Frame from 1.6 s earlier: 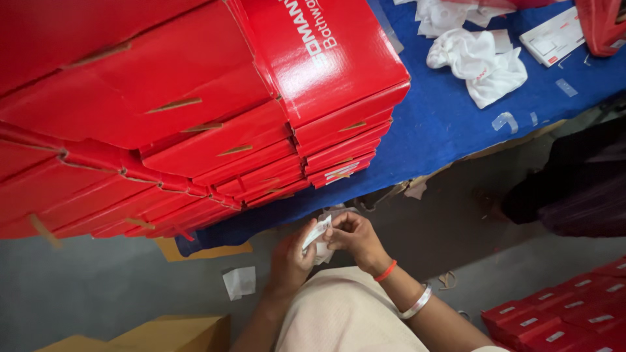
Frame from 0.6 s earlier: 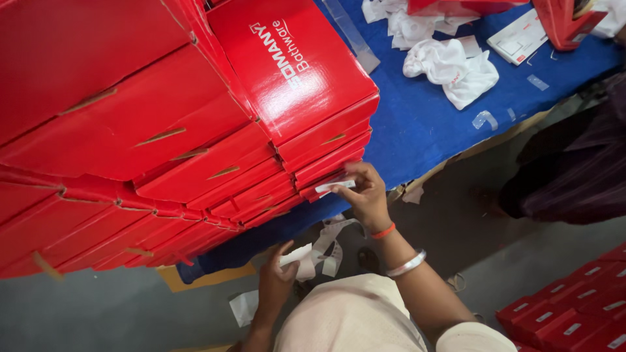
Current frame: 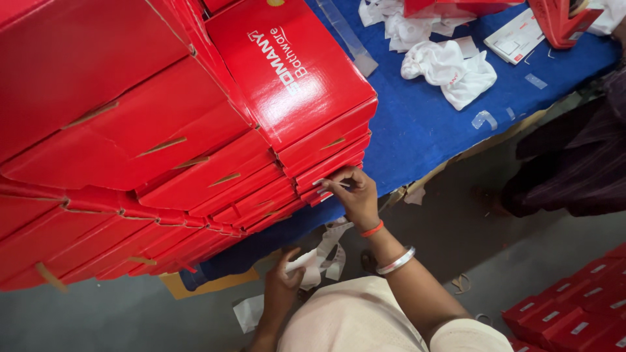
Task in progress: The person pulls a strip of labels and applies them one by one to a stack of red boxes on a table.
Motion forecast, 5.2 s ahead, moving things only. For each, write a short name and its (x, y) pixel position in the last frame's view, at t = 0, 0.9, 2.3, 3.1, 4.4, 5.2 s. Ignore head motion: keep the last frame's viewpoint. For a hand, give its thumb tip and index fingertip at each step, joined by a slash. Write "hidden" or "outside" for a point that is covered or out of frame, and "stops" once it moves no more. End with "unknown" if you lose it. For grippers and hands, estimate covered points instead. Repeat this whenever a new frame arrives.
white label backing strip: (306, 266) (288, 254) (302, 254) (301, 252) (289, 244) (295, 244)
white barcode label: (331, 182) (318, 185) stops
white barcode label: hidden hidden (306, 255) (328, 199) (333, 170) (333, 170)
left hand: (303, 267)/(298, 250) (284, 253)/(273, 235) (277, 259)/(297, 239) (276, 251)/(291, 239) (284, 247)/(286, 238) (272, 243)/(287, 230)
right hand: (328, 184)/(334, 182) (309, 232)/(306, 206) (313, 262)/(310, 231) (339, 199)/(342, 189) (311, 250)/(307, 212) (314, 265)/(312, 251)

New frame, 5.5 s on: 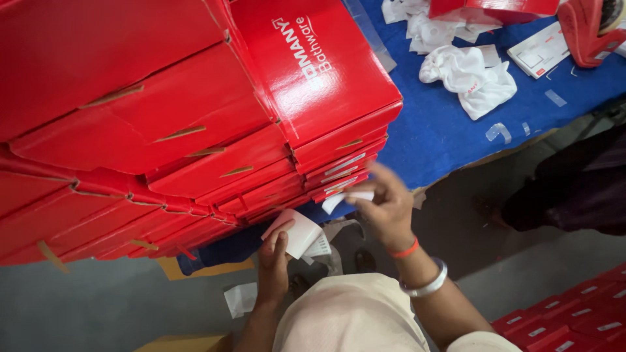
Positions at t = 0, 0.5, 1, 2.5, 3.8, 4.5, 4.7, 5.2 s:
white label backing strip: (295, 234) (301, 238) (302, 240) (301, 236) (292, 245) (276, 267) (261, 273) (210, 277)
white barcode label: (346, 199) (349, 167) (352, 149) stops
white barcode label: hidden hidden hidden (356, 177) (354, 133) stops
white barcode label: hidden hidden hidden hidden hidden (281, 275) (259, 275) (223, 272)
left hand: (281, 235)/(293, 224) (290, 240)/(299, 230) (294, 243)/(300, 233) (283, 241)/(296, 230) (286, 246)/(284, 237) (264, 270)/(278, 252) (237, 268)/(263, 257) (181, 275)/(202, 257)
right hand: (350, 201)/(356, 186) (346, 166)/(355, 159) (393, 136)/(404, 140) (359, 183)/(366, 167) (315, 265)/(308, 215) (293, 275)/(286, 244) (274, 273)/(267, 263) (239, 270)/(237, 263)

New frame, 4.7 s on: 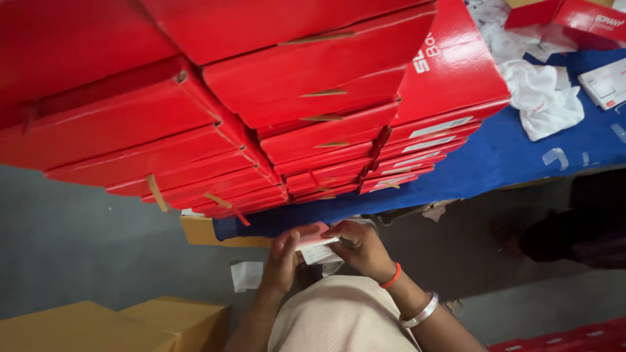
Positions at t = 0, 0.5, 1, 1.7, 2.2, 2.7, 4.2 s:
white label backing strip: (315, 242) (263, 238) (249, 245) (247, 249) (247, 251) (253, 254) (243, 247)
white barcode label: (319, 242) (278, 235) (270, 187) (262, 179) stops
white barcode label: hidden hidden hidden hidden (201, 290) (208, 290) (247, 196)
left hand: (294, 233)/(315, 229) (240, 230)/(256, 219) (223, 240)/(250, 232) (237, 254)/(247, 238) (238, 244)/(245, 239) (223, 244)/(249, 238) (230, 253)/(231, 234)
right hand: (329, 244)/(324, 233) (298, 235)/(298, 228) (288, 184)/(293, 179) (268, 190)/(268, 185) (257, 278)/(255, 245) (262, 268)/(257, 254) (258, 209)/(262, 204)

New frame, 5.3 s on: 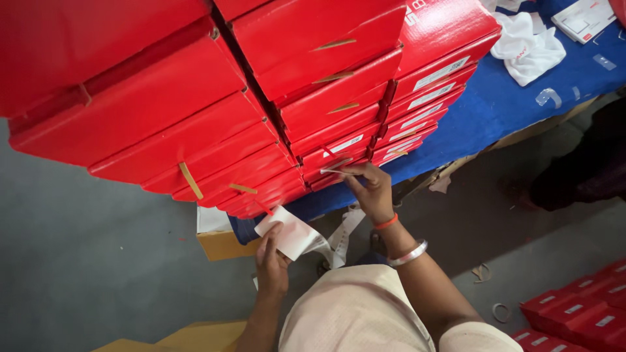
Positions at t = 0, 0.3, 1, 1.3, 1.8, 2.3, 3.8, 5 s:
white barcode label: (335, 171) (337, 159) (334, 152) (334, 152) (330, 157) (329, 159) (329, 159) (325, 162)
left hand: (268, 234)/(281, 224) (270, 235)/(284, 226) (283, 240)/(293, 230) (287, 238)/(295, 229) (290, 239)/(298, 230) (289, 240)/(298, 231) (296, 243)/(303, 234) (297, 248)/(303, 240)
right hand: (344, 176)/(345, 168) (329, 159)/(341, 159) (309, 175)/(307, 171) (348, 153)/(355, 144) (344, 156)/(350, 152) (347, 161)/(349, 157) (345, 173)/(346, 170) (339, 174)/(335, 157)

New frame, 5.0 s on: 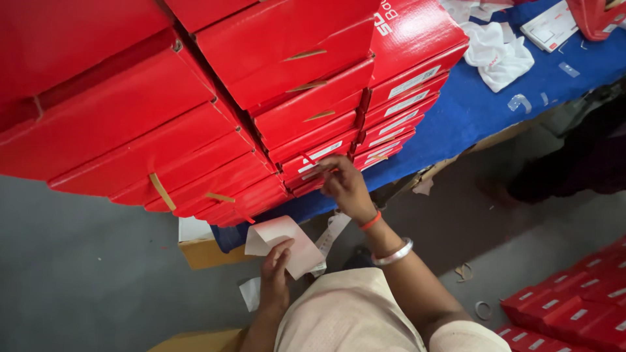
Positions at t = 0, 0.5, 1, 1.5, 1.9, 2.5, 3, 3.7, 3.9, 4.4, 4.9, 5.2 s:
white label backing strip: (288, 244) (296, 241) (299, 241) (270, 246) (251, 243) (241, 259) (244, 259) (240, 248) (241, 247) (241, 255) (240, 255) (237, 265)
white barcode label: (312, 165) (268, 170) stops
white barcode label: hidden (311, 256) (319, 259) (288, 264) (263, 262) (278, 194) (283, 185) stops
white barcode label: hidden hidden hidden hidden hidden hidden hidden (257, 265) (256, 268) (289, 210) (275, 218) (235, 242)
left hand: (286, 250)/(292, 241) (290, 240)/(283, 224) (287, 245)/(302, 238) (254, 253)/(264, 235) (231, 244)/(244, 234) (224, 262)/(233, 251) (220, 261)/(236, 253) (239, 252)/(254, 255) (223, 245)/(246, 246) (223, 253)/(240, 247) (233, 258)/(245, 252) (229, 258)/(242, 251)
right hand: (328, 176)/(323, 158) (317, 260)/(307, 219) (330, 255)/(324, 246) (291, 253)/(285, 237) (276, 257)/(273, 251) (283, 197)/(287, 191) (314, 174)/(322, 177) (264, 270)/(260, 250) (263, 268)/(259, 257) (295, 213)/(295, 206) (281, 224)/(282, 219) (238, 249)/(239, 243)

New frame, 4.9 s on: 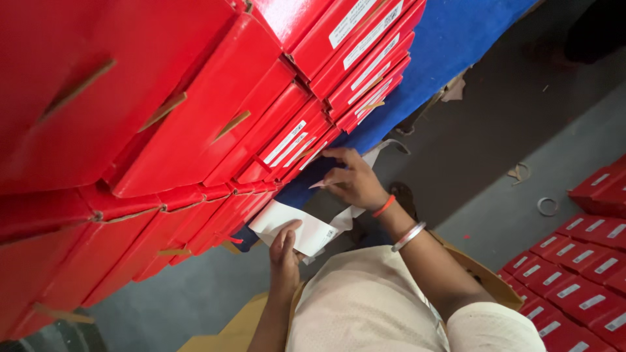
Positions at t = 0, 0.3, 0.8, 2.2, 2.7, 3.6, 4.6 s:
white label backing strip: (296, 228) (296, 238) (294, 232) (301, 215) (309, 211) (316, 214) (314, 230)
white barcode label: (320, 184) (287, 217) (330, 162) hidden hidden hidden hidden
left hand: (290, 232)/(300, 223) (287, 233)/(298, 223) (298, 235)/(306, 227) (305, 221)/(312, 213) (314, 215)/(321, 208) (316, 217)/(322, 209) (280, 231)/(298, 212)
right hand: (327, 189)/(328, 183) (292, 223)/(291, 217) (335, 163)/(335, 158) (330, 142)/(330, 136) (337, 141)/(332, 132) (327, 147)/(330, 140) (336, 243)/(328, 238)

